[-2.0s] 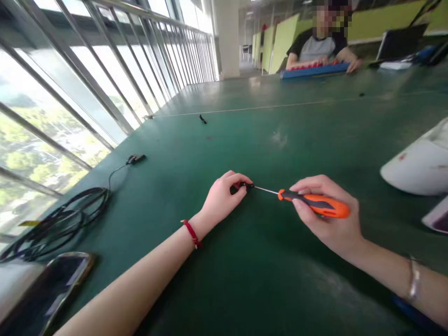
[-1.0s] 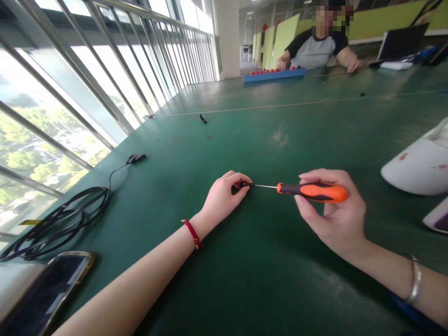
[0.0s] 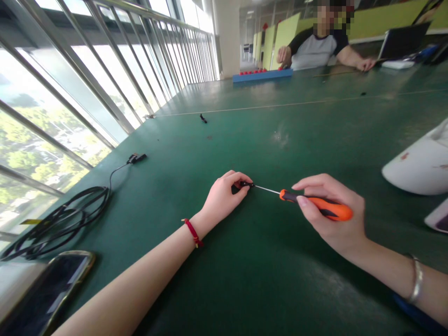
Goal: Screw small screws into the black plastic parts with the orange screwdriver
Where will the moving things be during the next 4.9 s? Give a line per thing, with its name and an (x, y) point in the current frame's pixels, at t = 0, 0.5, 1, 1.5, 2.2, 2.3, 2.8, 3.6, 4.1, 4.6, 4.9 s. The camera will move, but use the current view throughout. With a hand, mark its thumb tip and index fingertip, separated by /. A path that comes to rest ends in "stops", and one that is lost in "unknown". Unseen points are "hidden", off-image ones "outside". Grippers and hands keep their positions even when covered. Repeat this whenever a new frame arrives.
orange and black screwdriver: (307, 202) (306, 202) (304, 197) (302, 191) (306, 203) (304, 193) (305, 192) (304, 192) (305, 191) (306, 203) (303, 194)
right hand: (294, 199)/(295, 192) (295, 200)/(294, 193) (296, 201)/(297, 187) (297, 199)/(300, 179) (295, 200)/(294, 189) (297, 197)/(301, 182) (298, 198)/(308, 175) (297, 199)/(304, 179) (298, 198)/(310, 172) (297, 199)/(302, 176) (296, 202)/(299, 185)

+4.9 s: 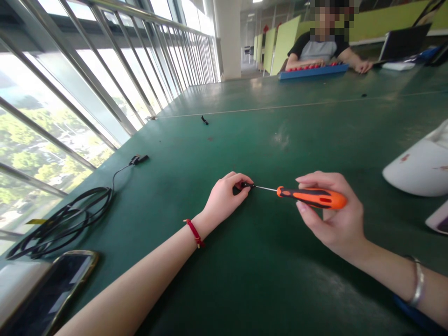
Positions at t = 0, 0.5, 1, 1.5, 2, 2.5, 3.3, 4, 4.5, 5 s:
orange and black screwdriver: (303, 195) (309, 206) (305, 198) (306, 191) (307, 191) (306, 191) (308, 189) (309, 194) stops
small black plastic part: (245, 186) (246, 186) (254, 194) (255, 179) (251, 176) (253, 177) stops
left hand: (248, 188)/(253, 185) (248, 188)/(249, 185) (260, 202)/(258, 198) (257, 182)/(257, 181) (252, 179)/(255, 178) (253, 179)/(256, 178) (258, 178)/(259, 178) stops
right hand: (297, 203)/(299, 186) (299, 204)/(292, 205) (296, 197)/(290, 197) (297, 192)/(295, 184) (300, 191)/(296, 190) (299, 189)/(295, 191) (297, 188)/(301, 181) (296, 191)/(298, 179) (294, 193)/(295, 182) (293, 193)/(296, 187)

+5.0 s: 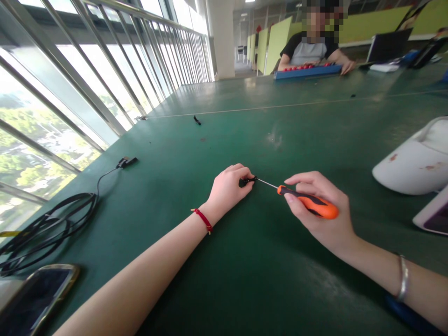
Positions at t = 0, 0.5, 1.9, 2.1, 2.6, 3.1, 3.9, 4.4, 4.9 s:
orange and black screwdriver: (301, 197) (300, 195) (299, 187) (300, 199) (301, 199) (301, 200) (302, 199) (301, 196) (301, 192)
right hand: (285, 196)/(289, 190) (285, 195)/(287, 188) (292, 195)/(296, 179) (290, 199)/(291, 182) (287, 197)/(287, 188) (289, 197)/(288, 192) (289, 196)/(290, 187) (289, 194)/(290, 185) (291, 193)/(294, 182)

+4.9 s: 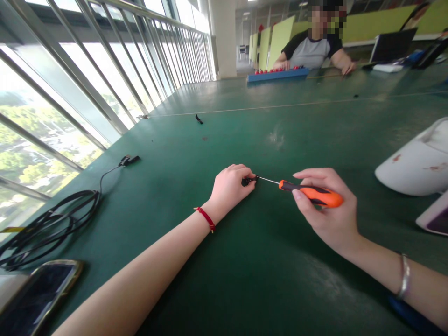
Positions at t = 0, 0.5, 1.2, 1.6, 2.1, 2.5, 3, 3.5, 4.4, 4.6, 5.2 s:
right hand: (294, 192)/(296, 181) (294, 193)/(302, 172) (292, 193)/(294, 183) (291, 193)/(294, 186) (294, 191)/(298, 181) (292, 193)/(295, 184) (294, 192)/(300, 177) (294, 194)/(305, 171) (296, 192)/(305, 173) (290, 192)/(294, 179) (290, 193)/(294, 181)

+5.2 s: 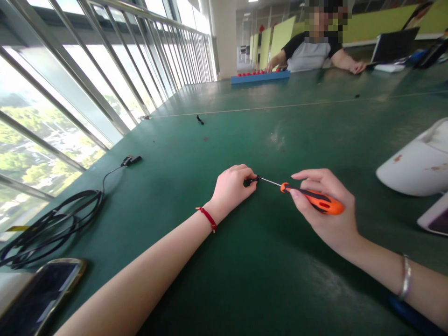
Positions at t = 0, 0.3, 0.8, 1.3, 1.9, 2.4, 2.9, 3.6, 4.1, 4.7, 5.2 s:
orange and black screwdriver: (305, 196) (305, 196) (304, 193) (304, 186) (305, 196) (305, 198) (304, 197) (304, 198) (304, 197) (304, 191) (304, 187)
right hand: (291, 192)/(295, 181) (289, 193)/(294, 181) (293, 192)/(300, 177) (295, 192)/(304, 173) (292, 193)/(299, 175) (290, 194)/(292, 186) (291, 193)/(293, 189) (290, 194)/(300, 173) (289, 196)/(294, 180) (293, 194)/(297, 183) (293, 196)/(306, 171)

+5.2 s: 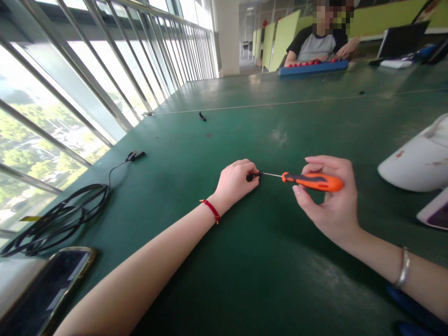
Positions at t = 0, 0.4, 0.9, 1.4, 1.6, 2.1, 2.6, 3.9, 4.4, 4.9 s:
orange and black screwdriver: (305, 180) (304, 180) (305, 192) (304, 191) (304, 189) (304, 184) (306, 183) (305, 191) stops
right hand: (294, 189)/(307, 164) (295, 189)/(302, 170) (292, 189)/(301, 167) (291, 189)/(296, 171) (294, 188)/(297, 179) (296, 187)/(300, 175) (297, 188)/(303, 170) (293, 190)/(304, 164) (291, 191)/(302, 163) (293, 187)/(290, 180)

